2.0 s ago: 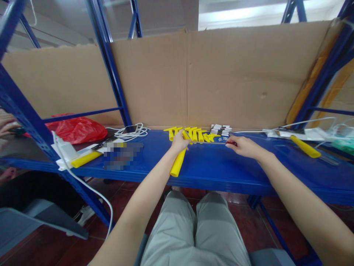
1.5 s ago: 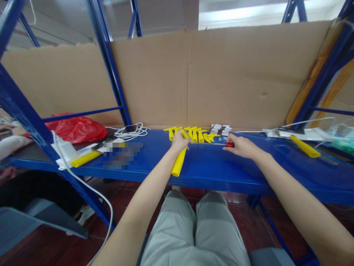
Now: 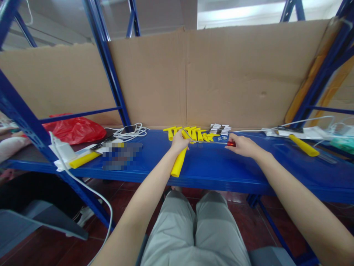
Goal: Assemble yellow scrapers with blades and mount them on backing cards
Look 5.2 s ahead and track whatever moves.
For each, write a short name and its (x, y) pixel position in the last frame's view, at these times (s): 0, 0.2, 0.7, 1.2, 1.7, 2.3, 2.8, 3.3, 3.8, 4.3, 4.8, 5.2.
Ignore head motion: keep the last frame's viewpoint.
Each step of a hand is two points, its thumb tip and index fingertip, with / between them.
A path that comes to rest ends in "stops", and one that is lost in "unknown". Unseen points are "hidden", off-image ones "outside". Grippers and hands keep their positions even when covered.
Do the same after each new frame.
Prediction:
right hand: (227, 145)/(230, 144) (227, 146)/(230, 144) (225, 148)/(230, 147) (223, 149)/(230, 152) (222, 151)/(230, 155) (223, 151)/(232, 154) (223, 152)/(232, 154) (222, 152)/(231, 154) (221, 155)/(228, 153) (223, 151)/(226, 150) (223, 149)/(226, 150) (223, 147)/(224, 149)

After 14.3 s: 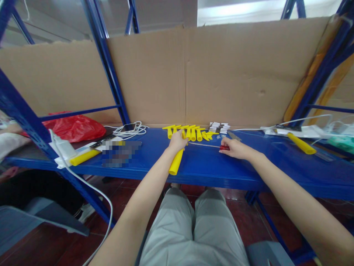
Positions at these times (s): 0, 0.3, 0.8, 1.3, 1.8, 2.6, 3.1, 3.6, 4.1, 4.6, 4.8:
yellow plastic scraper: (179, 154) (179, 155) (179, 155) (179, 155) (180, 155) (181, 155) (183, 153) (194, 143) (189, 144) stops
red-handled screwdriver: (219, 146) (219, 146) (219, 146) (220, 146) (224, 145) (227, 143) (227, 144) (228, 146) (228, 145) (228, 143) (227, 142)
left hand: (187, 139)/(185, 133) (187, 139)/(185, 134) (187, 139)/(186, 135) (188, 139)/(186, 134) (188, 138)/(186, 134) (192, 140)/(191, 137) (196, 145)/(194, 133) (197, 140)/(206, 140) (195, 142)/(202, 140) stops
right hand: (220, 150)/(222, 148) (221, 149)/(222, 148) (220, 149)/(221, 148) (221, 148)/(221, 148) (226, 146)/(226, 147) (230, 144)/(228, 143) (229, 144)/(227, 141) (224, 144)/(221, 140) (226, 144)/(223, 142) (228, 142)/(228, 140) (228, 140)/(228, 138)

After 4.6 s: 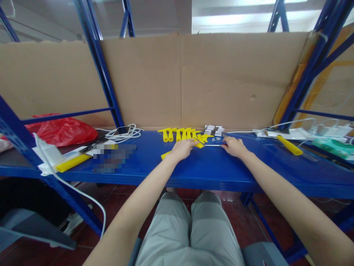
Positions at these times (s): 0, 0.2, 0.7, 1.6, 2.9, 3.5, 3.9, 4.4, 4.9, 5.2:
right hand: (223, 144)/(222, 143) (223, 143)/(222, 140) (217, 141)/(213, 141) (214, 140)/(213, 142) (201, 139)/(201, 141) (198, 140)/(198, 143) (203, 143)/(195, 145) (203, 143)/(196, 148) (204, 141)/(199, 141) (206, 140)/(201, 140)

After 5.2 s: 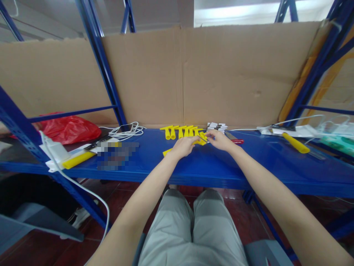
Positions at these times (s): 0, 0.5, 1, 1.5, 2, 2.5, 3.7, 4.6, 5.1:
yellow plastic scraper: (186, 146) (186, 144) (183, 130) (184, 148) (188, 152) (189, 154) stops
left hand: (194, 145)/(201, 139) (194, 142)/(201, 137) (187, 128)/(189, 122) (189, 134)/(186, 129) (197, 143)/(196, 138) (198, 146)/(198, 141) (199, 148)/(201, 146) stops
right hand: (209, 138)/(204, 137) (213, 136)/(208, 136) (227, 137)/(222, 136) (222, 138)/(216, 136) (222, 138)/(216, 139) (222, 139)/(219, 141) (217, 135)/(217, 136) (198, 142)/(198, 143) (200, 143)/(197, 144)

